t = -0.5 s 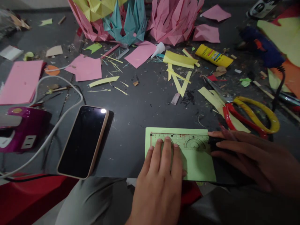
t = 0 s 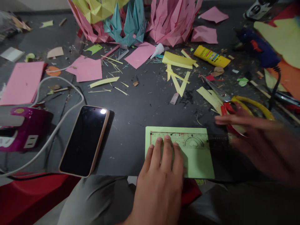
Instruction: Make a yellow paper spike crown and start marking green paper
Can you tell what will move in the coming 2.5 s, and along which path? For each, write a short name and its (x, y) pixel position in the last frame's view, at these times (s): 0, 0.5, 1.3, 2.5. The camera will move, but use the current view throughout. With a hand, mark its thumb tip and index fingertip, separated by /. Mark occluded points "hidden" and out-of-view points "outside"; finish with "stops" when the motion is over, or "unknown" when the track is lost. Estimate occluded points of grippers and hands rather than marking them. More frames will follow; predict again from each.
pink marker pen: (253, 131) (179, 117) (191, 120) (239, 123)
right hand: (228, 139)/(217, 127) (162, 124)/(156, 127) (173, 128)/(173, 135) (208, 121)/(197, 120)

